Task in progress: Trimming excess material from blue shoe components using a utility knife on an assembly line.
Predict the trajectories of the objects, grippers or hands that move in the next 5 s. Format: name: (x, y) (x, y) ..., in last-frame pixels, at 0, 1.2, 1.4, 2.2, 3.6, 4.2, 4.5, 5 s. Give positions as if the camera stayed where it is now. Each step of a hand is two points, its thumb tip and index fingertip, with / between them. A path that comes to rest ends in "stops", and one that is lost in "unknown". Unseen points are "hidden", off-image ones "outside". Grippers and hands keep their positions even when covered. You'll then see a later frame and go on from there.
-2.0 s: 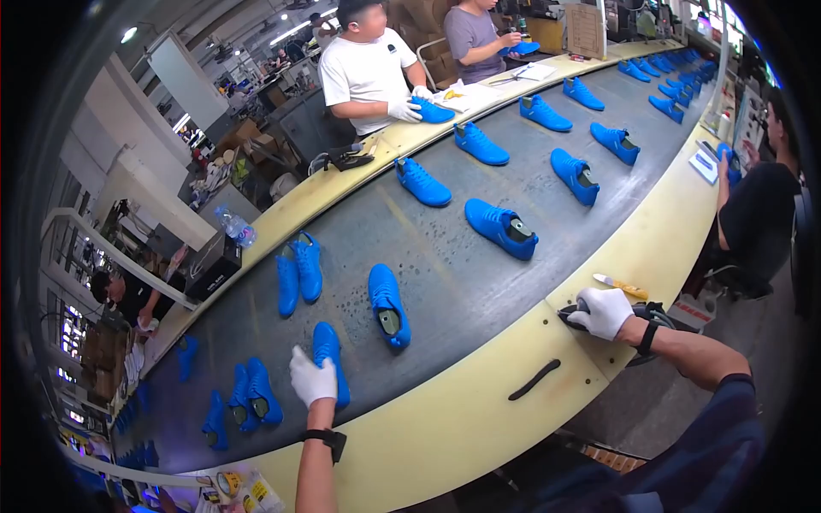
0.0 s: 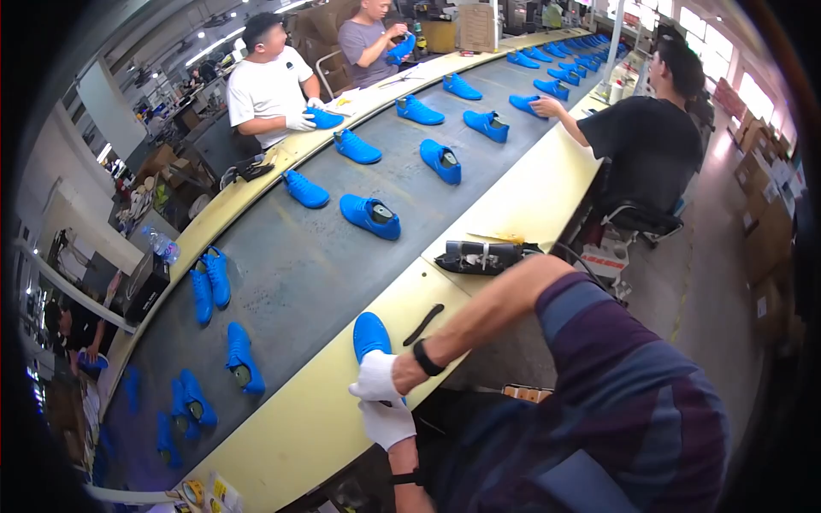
blue lace-up shoe: (375, 349) (399, 372) (401, 378) (417, 384) (396, 387) (388, 377) stops
small black corded iron: (485, 258) (485, 258) (485, 258) (485, 260) (465, 296) (446, 329) (434, 349) (426, 351)
left hand: (391, 394)/(370, 394) (390, 407)/(430, 402) (393, 404)/(428, 391) (416, 408)/(431, 402) (396, 410)/(357, 398) (397, 413)/(364, 380) (400, 414)/(369, 380) (399, 418)/(372, 381)
right hand: (377, 393)/(372, 388) (428, 378)/(415, 367) (427, 386)/(416, 373) (446, 258)/(444, 239) (429, 303)/(437, 286) (423, 350)/(430, 332) (406, 366)/(417, 350) (399, 370)/(414, 355)

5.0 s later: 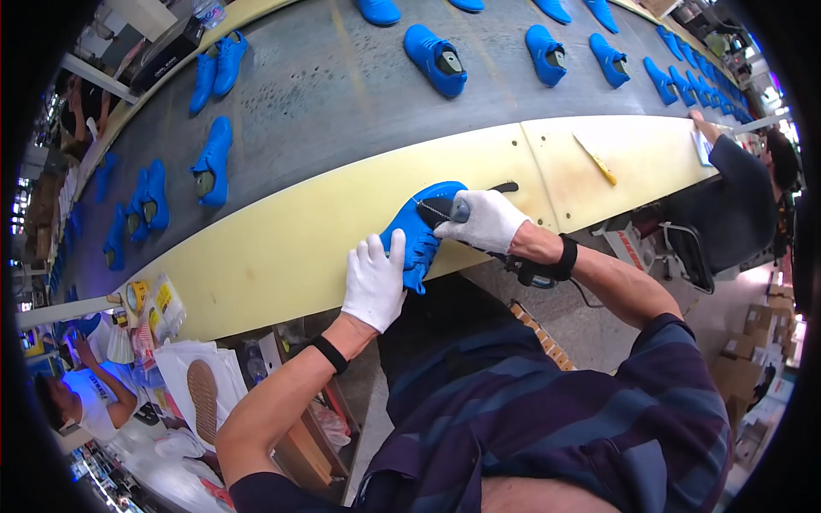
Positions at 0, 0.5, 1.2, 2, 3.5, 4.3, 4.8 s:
blue lace-up shoe: (416, 231) (414, 229) (411, 228) (414, 225) (408, 235) (418, 222) (450, 194)
small black corded iron: (475, 226) (480, 221) (472, 219) (503, 222) (555, 157) (559, 173) (534, 190)
left hand: (399, 284)/(394, 229) (399, 281)/(390, 227) (400, 281)/(391, 229) (402, 281)/(391, 228) (414, 282)/(388, 270) (384, 231)/(450, 243) (429, 192)/(481, 209)
right hand: (438, 233)/(459, 223) (447, 228)/(465, 218) (439, 229)/(458, 218) (473, 230)/(486, 223) (533, 123)/(546, 120) (526, 178)/(536, 173) (527, 225)/(551, 207)

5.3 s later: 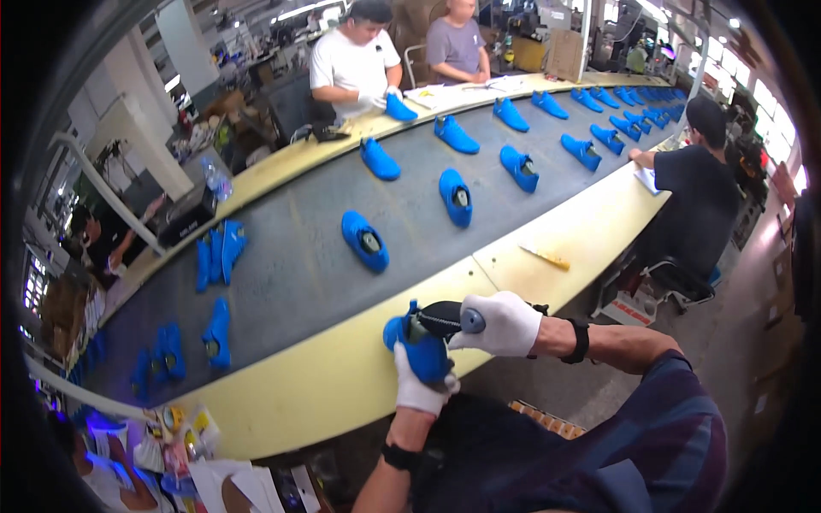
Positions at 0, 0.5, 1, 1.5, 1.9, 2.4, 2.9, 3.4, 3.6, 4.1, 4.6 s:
blue lace-up shoe: (421, 346) (330, 310) (271, 299) stops
blue lace-up shoe: (364, 240) (364, 240) (364, 240) (360, 229) (361, 266) (428, 342) (450, 331) (456, 326) (458, 322) (463, 329) (459, 347)
small black corded iron: (475, 321) (520, 277) (525, 277) (524, 277) (530, 275) (546, 271) (546, 271) (546, 271) (546, 271) (546, 271) (539, 270)
left hand: (400, 339)/(435, 340) (305, 326)/(341, 324) (286, 303)/(312, 301) (378, 249)/(348, 255) (345, 297)/(352, 294) (425, 387)/(394, 367) (436, 375)/(419, 374) (441, 374)/(421, 370) (441, 370)/(426, 365) (449, 364)/(433, 365) (447, 382)/(422, 371)
right hand: (454, 344)/(472, 321) (492, 266)/(506, 261) (492, 268)/(506, 264) (494, 265)/(508, 261) (498, 265)/(510, 262) (487, 264)/(492, 248) (426, 375)/(419, 361) (429, 371)/(427, 363) (432, 372)/(433, 366) (455, 381)/(443, 372) (528, 246)/(531, 232)

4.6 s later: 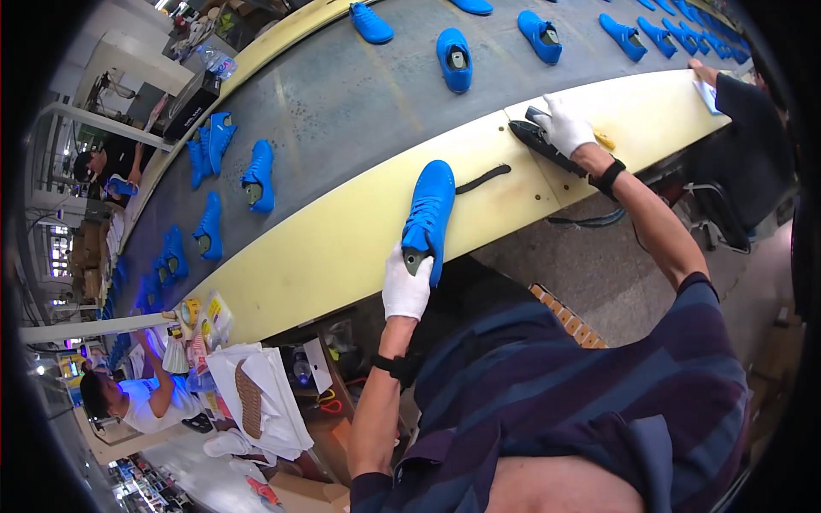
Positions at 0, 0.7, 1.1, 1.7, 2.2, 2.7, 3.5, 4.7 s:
blue lace-up shoe: (427, 221) (422, 238) (414, 229) (416, 231) (432, 212) (438, 226) stops
small black corded iron: (552, 144) (456, 214) (474, 245) (459, 227) (531, 223) (497, 199) (508, 206) (523, 203)
left hand: (427, 258)/(403, 243) (416, 260)/(414, 259) (411, 260)/(409, 256) (410, 263)/(406, 261) (420, 256)/(393, 213) (429, 276)/(427, 236) (429, 276)/(421, 237) (429, 275)/(415, 234)
right hand: (538, 113)/(544, 97) (426, 237)/(441, 218) (445, 265)/(466, 253) (427, 246)/(445, 233) (505, 233)/(520, 224) (465, 213)/(483, 201) (474, 217)/(492, 209) (491, 215)/(507, 207)

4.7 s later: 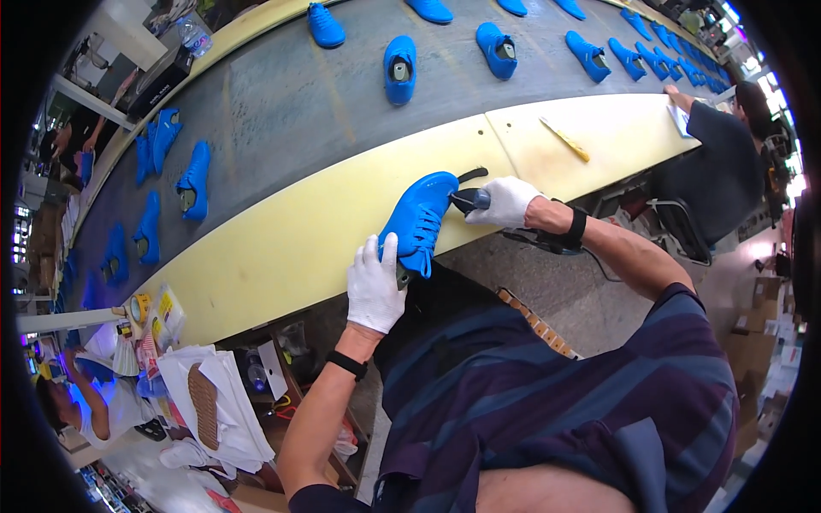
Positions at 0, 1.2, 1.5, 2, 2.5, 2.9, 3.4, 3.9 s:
blue lace-up shoe: (417, 222) (413, 222) (416, 222) (413, 226) (412, 235) (415, 229) (417, 220) (398, 234)
small black corded iron: (499, 210) (483, 196) (498, 196) (476, 198) (458, 205) (478, 202) (524, 161) (517, 156)
left hand: (400, 278)/(391, 234) (399, 282)/(388, 233) (399, 281)/(388, 232) (402, 281)/(387, 233) (399, 273)/(393, 238) (399, 272)/(390, 237) (415, 272)/(377, 240) (373, 259)/(425, 258)
right hand: (470, 220)/(485, 213) (458, 213)/(474, 204) (469, 208)/(486, 202) (450, 215)/(466, 203) (431, 238)/(447, 221) (451, 224)/(469, 208) (487, 156)/(498, 150) (490, 136)/(505, 130)

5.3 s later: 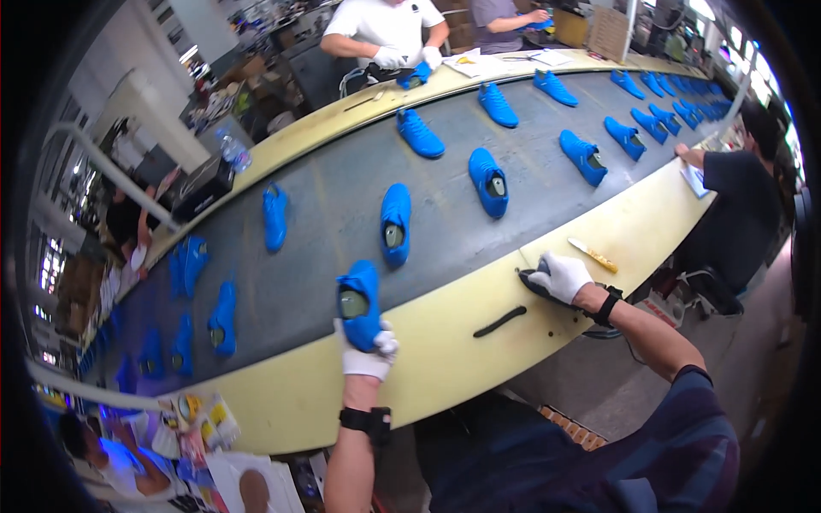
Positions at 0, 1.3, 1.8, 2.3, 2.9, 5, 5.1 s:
blue lace-up shoe: (361, 305) (313, 299) stops
left hand: (333, 320)/(379, 321) (403, 386)/(391, 371) (404, 389)/(394, 374) (454, 440)/(440, 435) (468, 474)/(458, 480) (467, 423)/(464, 421) (460, 430)/(457, 428)
right hand: (533, 276)/(545, 270) (535, 250)/(544, 254) (537, 254)/(546, 257) (541, 256)/(550, 259) stops

